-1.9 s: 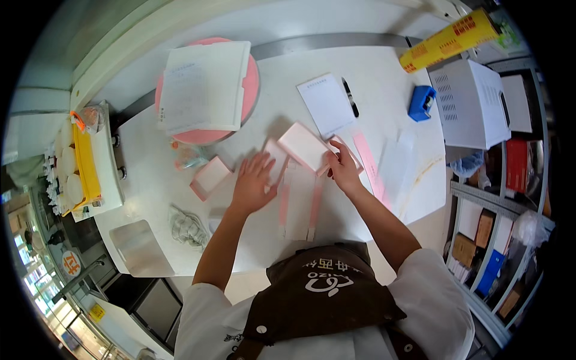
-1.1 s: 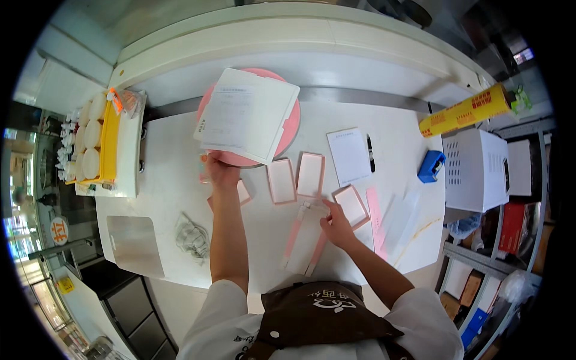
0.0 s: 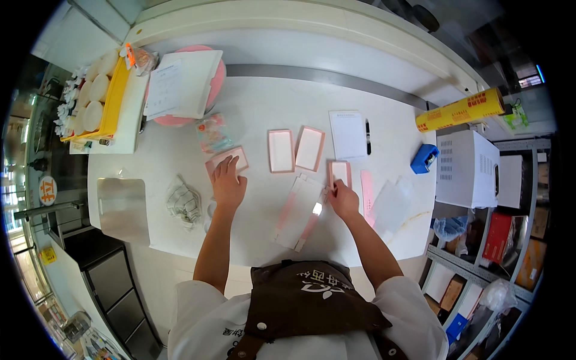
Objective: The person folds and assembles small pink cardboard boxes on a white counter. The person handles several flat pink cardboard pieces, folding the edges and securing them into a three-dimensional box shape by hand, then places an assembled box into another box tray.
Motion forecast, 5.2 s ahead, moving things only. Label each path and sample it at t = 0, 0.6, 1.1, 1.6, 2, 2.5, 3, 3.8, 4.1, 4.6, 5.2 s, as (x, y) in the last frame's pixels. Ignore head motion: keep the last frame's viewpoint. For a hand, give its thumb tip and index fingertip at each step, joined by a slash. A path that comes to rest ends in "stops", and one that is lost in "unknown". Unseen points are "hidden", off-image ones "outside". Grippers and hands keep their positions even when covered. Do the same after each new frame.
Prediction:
pink cardboard box: (310, 148) (308, 148) (291, 141) stops
pink cardboard box: (281, 150) (283, 150) (268, 143) stops
pink cardboard box: (227, 163) (260, 142) (247, 144) stops
pink cardboard box: (339, 179) (332, 154) (320, 145) (320, 150) stops
stack of white plastic inserts: (211, 214) (211, 214) (211, 214) (211, 214) (303, 240) (252, 223) (243, 219) (243, 219) (255, 220) (283, 222) (291, 226)
white two-cavity plastic insert: hidden hidden hidden hidden hidden (329, 235) (324, 209) (316, 150) (321, 150) stops
left hand: (236, 172)/(236, 158) (273, 149)/(272, 141) (244, 159)/(237, 149) (257, 224)/(236, 202) (310, 245)/(302, 216) (268, 234)/(246, 214) (315, 230)/(331, 210) (306, 175)/(301, 150) (270, 214)/(255, 192) (295, 226)/(285, 200) (298, 224)/(293, 207)
right hand: (330, 191)/(336, 187) (316, 159)/(322, 151) (314, 157)/(318, 144) (305, 236)/(305, 230) (316, 244)/(312, 245) (345, 226)/(337, 230) (343, 194)/(335, 193) (321, 155)/(323, 137) (323, 176)/(326, 159) (300, 220)/(297, 222) (305, 233)/(303, 236)

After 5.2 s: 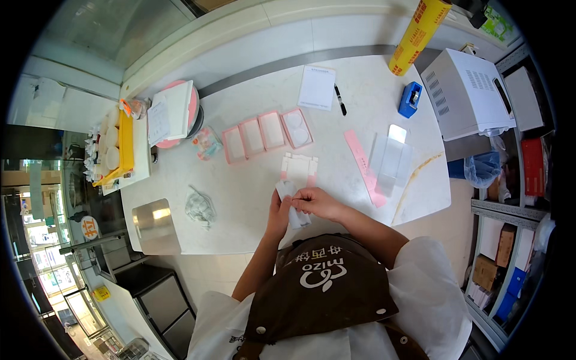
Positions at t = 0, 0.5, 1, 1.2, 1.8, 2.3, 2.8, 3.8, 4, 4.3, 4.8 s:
pink cardboard box: (253, 138) (253, 138) (253, 138) (253, 138) (253, 138) (253, 138) (253, 138) (253, 138) (253, 138) (248, 121) (250, 118)
stack of white plastic inserts: (292, 203) (264, 197) (266, 202) (266, 202) (266, 202) (268, 193) (270, 182) (256, 194) stops
white two-cavity plastic insert: hidden (299, 178) (276, 130) (271, 126) (267, 122) (272, 122) stops
white two-cavity plastic insert: hidden hidden hidden hidden hidden hidden hidden (263, 159) (253, 143) (248, 120) (250, 116)
stack of flat pink box blanks: (300, 177) (300, 177) (300, 177) (300, 177) (300, 177) (300, 177) (300, 177) (300, 177) (300, 177) (300, 177) (297, 190)
left hand: (289, 198)/(284, 184) (271, 194)/(254, 183) (283, 156)/(283, 145) (278, 152)/(278, 141) (272, 144)/(271, 132) (273, 193)/(255, 174) (269, 176)/(258, 156) (263, 184)/(256, 155) (258, 166)/(258, 142) (259, 145)/(256, 124) (257, 136)/(255, 120)
right hand: (293, 203)/(295, 207) (306, 174)/(302, 178) (289, 139)/(292, 136) (287, 141)/(287, 129) (285, 138)/(280, 129) (278, 181)/(277, 181) (278, 163)/(277, 168) (270, 147)/(267, 151) (264, 143)/(264, 149) (295, 170)/(293, 173) (300, 197)/(298, 197)

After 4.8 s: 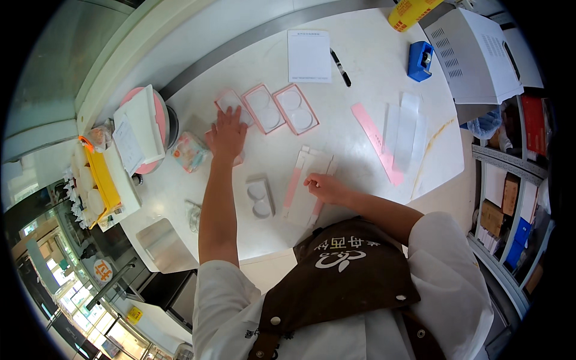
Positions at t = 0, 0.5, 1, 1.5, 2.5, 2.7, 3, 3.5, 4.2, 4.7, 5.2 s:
pink cardboard box: (232, 108) (249, 131) stops
pink cardboard box: (222, 148) (222, 148) (222, 148) (222, 148) (216, 136) (220, 129) (222, 118) (225, 143) stops
stack of white plastic inserts: (260, 198) (264, 198) (304, 212) (275, 225) (242, 215) stops
white two-cavity plastic insert: (232, 106) (249, 131) stops
white two-cavity plastic insert: hidden hidden hidden hidden (213, 143) (218, 130) (220, 117) (225, 143) stops
stack of flat pink box blanks: (309, 185) (309, 183) (309, 183) (309, 183) (309, 183) (309, 183) (309, 183) (312, 186) (354, 194) (376, 168) (388, 160)
pink and white foldable cardboard box: hidden hidden hidden hidden hidden hidden hidden hidden (333, 191) (359, 182) (336, 183)
left hand: (245, 127)/(239, 108) (276, 199)/(249, 187) (307, 212)/(283, 194) (274, 225)/(258, 207) (231, 163)/(230, 145) (233, 152)/(234, 135) (238, 140)/(233, 123) (287, 195)/(280, 181) (331, 202)/(335, 206) (358, 193)/(356, 194) (322, 198)/(322, 196)
right hand: (312, 188)/(308, 187) (312, 195)/(308, 192) (306, 205)/(306, 210) (281, 219)/(283, 221) (258, 181)/(258, 174) (269, 196)/(267, 191) (275, 207)/(272, 203) (339, 191)/(338, 187) (373, 183)/(369, 187) (389, 169)/(383, 164) (388, 167)/(388, 150)

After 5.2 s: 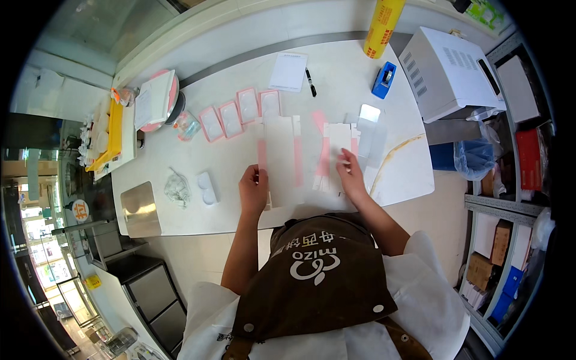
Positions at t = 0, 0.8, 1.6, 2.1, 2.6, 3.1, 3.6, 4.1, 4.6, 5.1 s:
pink and white foldable cardboard box: (280, 162) (276, 186) (268, 186) (265, 194) (256, 207) (257, 216) (262, 222) (273, 227) (272, 210) (286, 205)
left hand: (265, 170)/(267, 172) (242, 187)/(250, 175) (251, 186)/(227, 160) (248, 191)/(235, 165) (232, 220)/(235, 190) (230, 236)/(237, 202) (235, 245)/(235, 215) (255, 214)/(252, 207) (254, 188)/(247, 172) (262, 183)/(263, 173)
right hand: (337, 164)/(341, 151) (294, 178)/(282, 157) (291, 190)/(282, 151) (285, 191)/(268, 160) (282, 201)/(258, 188) (290, 209)/(264, 202) (295, 217)/(270, 213) (290, 215)/(275, 201) (274, 178)/(268, 164) (277, 184)/(274, 169)

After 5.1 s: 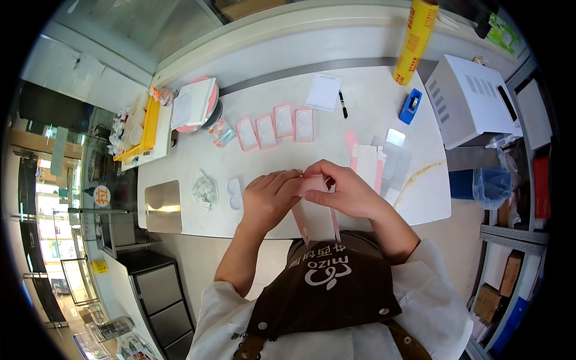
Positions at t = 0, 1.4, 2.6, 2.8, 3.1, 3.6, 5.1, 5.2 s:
pink and white foldable cardboard box: (316, 211) (295, 174) (313, 158) (331, 170) (317, 192) (315, 199) (315, 221) (315, 221)
left hand: (296, 189)/(299, 179) (286, 181)/(287, 174) (287, 182)/(281, 178) (307, 202)/(298, 189) (303, 192)/(294, 164) (295, 192)/(298, 167) (299, 201)/(302, 198) (299, 202)/(302, 197)
right hand: (311, 191)/(308, 178) (317, 187)/(316, 179) (315, 206)/(311, 195) (339, 182)/(339, 162) (335, 186)/(336, 154) (327, 198)/(327, 177) (323, 198)/(316, 193) (323, 198)/(317, 193)

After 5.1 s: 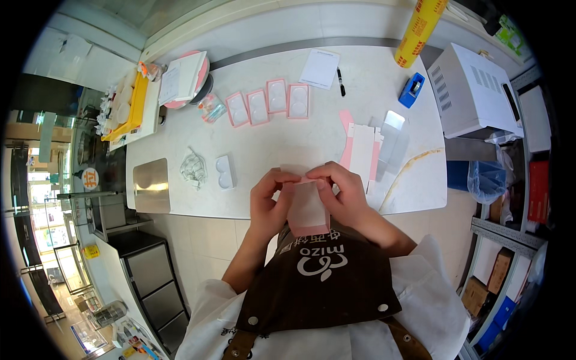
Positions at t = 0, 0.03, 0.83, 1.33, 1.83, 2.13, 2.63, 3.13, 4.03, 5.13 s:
pink cardboard box: (276, 96) (276, 96) (276, 96) (276, 96) (276, 96) (276, 96) (276, 96) (276, 96) (276, 96) (275, 112)
pink cardboard box: (298, 101) (298, 101) (298, 101) (298, 101) (298, 101) (298, 101) (298, 101) (298, 101) (298, 101) (296, 113)
white two-cavity plastic insert: (298, 101) (298, 101) (298, 101) (298, 101) (298, 101) (298, 101) (298, 101) (298, 101) (298, 101) (296, 113)
white two-cavity plastic insert: (276, 96) (276, 96) (276, 96) (276, 96) (276, 96) (276, 96) (276, 96) (276, 96) (276, 96) (275, 112)
pink and white foldable cardboard box: (308, 205) (308, 205) (310, 209) (313, 200) (316, 205) (314, 200) (305, 185) (307, 180) (322, 106) (319, 112)
left hand: (291, 183)/(294, 179) (292, 184)/(295, 178) (293, 185)/(294, 178) (296, 181)/(297, 179) (299, 172)/(295, 172) (296, 168)/(293, 166) (284, 167)/(282, 159) (286, 161)/(286, 166) (262, 119)/(250, 104) (272, 126)/(256, 111)
right hand: (317, 180)/(310, 175) (317, 180)/(310, 175) (311, 188)/(312, 175) (310, 180)/(311, 170) (312, 177)/(312, 164) (308, 182)/(305, 157) (314, 186)/(304, 157) (326, 173)/(311, 156) (331, 119)/(338, 104) (308, 135)/(306, 118)

